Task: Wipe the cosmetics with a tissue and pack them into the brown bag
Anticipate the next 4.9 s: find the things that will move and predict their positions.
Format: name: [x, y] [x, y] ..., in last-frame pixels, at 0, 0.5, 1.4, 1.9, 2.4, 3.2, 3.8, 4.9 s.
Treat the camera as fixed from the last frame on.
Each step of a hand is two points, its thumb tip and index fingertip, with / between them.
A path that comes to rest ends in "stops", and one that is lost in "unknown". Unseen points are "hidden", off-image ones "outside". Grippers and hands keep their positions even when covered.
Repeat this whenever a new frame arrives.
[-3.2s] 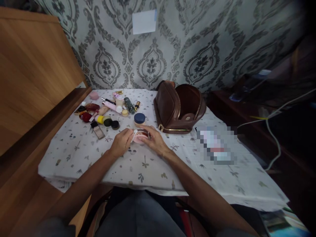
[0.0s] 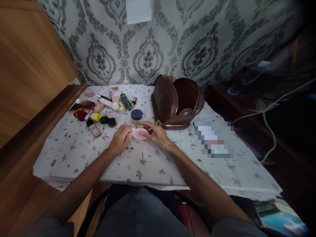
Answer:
round pink compact: [141, 132] [139, 131] [141, 128] [142, 128] [142, 124] [140, 127] [139, 133] [140, 128]
left hand: [131, 132]/[134, 130] [129, 131]/[131, 131] [131, 130]/[134, 125] [133, 131]/[136, 128] [144, 140]/[149, 136] [133, 132]/[137, 127] [131, 129]/[133, 127] [132, 137]/[134, 133]
right hand: [140, 133]/[138, 124] [140, 131]/[141, 125] [142, 128]/[141, 125] [142, 128]/[139, 125] [144, 122]/[140, 123] [142, 129]/[137, 127] [143, 135]/[133, 129] [137, 136]/[139, 122]

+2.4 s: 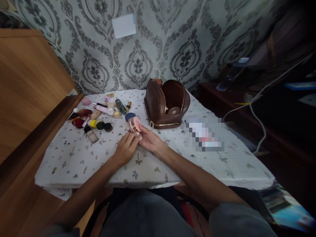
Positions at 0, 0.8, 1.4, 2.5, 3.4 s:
white tissue: [124, 132] [124, 132] [122, 130] [122, 138] [124, 138]
round pink compact: [135, 126] [132, 129] [131, 133] [132, 129] [132, 133]
left hand: [137, 141]/[142, 136] [125, 133]/[129, 128] [123, 130]/[125, 129] [124, 138]/[126, 134] [125, 139]/[130, 136]
right hand: [136, 123]/[133, 124] [133, 129]/[129, 128] [133, 134]/[126, 131] [129, 137]/[132, 124] [127, 143]/[131, 128]

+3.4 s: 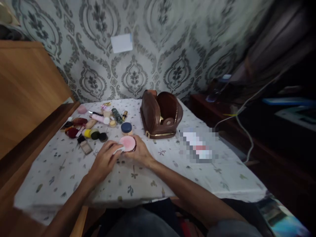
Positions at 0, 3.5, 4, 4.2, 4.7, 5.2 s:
white tissue: [119, 149] hidden hidden hidden hidden [156, 84]
left hand: [120, 150]/[125, 147] [156, 107]/[156, 105] [151, 108]/[155, 106] [152, 107]/[154, 105] [155, 106]/[155, 103] [157, 87]/[158, 88]
right hand: [122, 153]/[127, 137] [162, 103]/[161, 103] [165, 104]/[162, 101] [163, 104]/[162, 102] [163, 105]/[161, 102] [160, 104]/[161, 102]

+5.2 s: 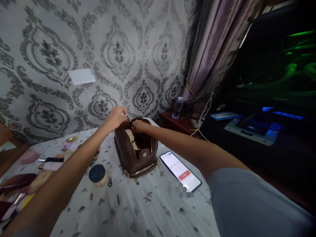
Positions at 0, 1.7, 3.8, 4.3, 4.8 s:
white tissue: [124, 114] outside hidden outside outside
left hand: [125, 117]/[126, 117] outside unknown
right hand: [133, 132]/[134, 128] [127, 121]/[127, 120] [67, 233]/[68, 233] outside/[69, 206] outside/[74, 206]

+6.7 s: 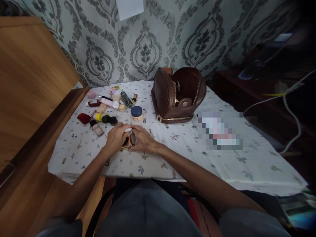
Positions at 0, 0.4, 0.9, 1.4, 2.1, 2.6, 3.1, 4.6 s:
white tissue: [128, 130] [117, 129] [110, 136] [111, 150] [116, 146] [120, 144] hidden hidden
left hand: [128, 130]/[130, 131] [119, 130]/[119, 132] [114, 135]/[115, 134] [112, 150]/[116, 146] [120, 150]/[128, 146] [117, 148]/[123, 144] [120, 134]/[123, 133] [120, 148]/[124, 145]

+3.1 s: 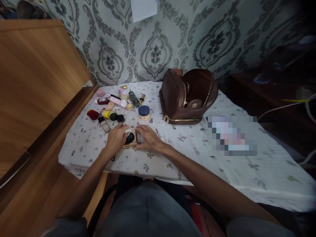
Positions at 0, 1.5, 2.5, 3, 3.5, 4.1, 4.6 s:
white tissue: hidden hidden [118, 147] [113, 138] [114, 134] [120, 130] [127, 131]
gold and black square compact: [130, 138] [129, 137] [128, 138] [128, 140] [128, 141] [134, 133] [139, 134]
left hand: [128, 132]/[130, 131] [127, 144]/[131, 142] [118, 147]/[121, 141] [117, 137]/[119, 134] [118, 134]/[119, 132] [121, 131]/[123, 127] [128, 131]/[131, 125]
right hand: [134, 149]/[133, 131] [133, 149]/[133, 131] [132, 146]/[129, 133] [132, 138]/[131, 138] [131, 142]/[137, 142] [135, 136]/[137, 134] [138, 136]/[135, 131]

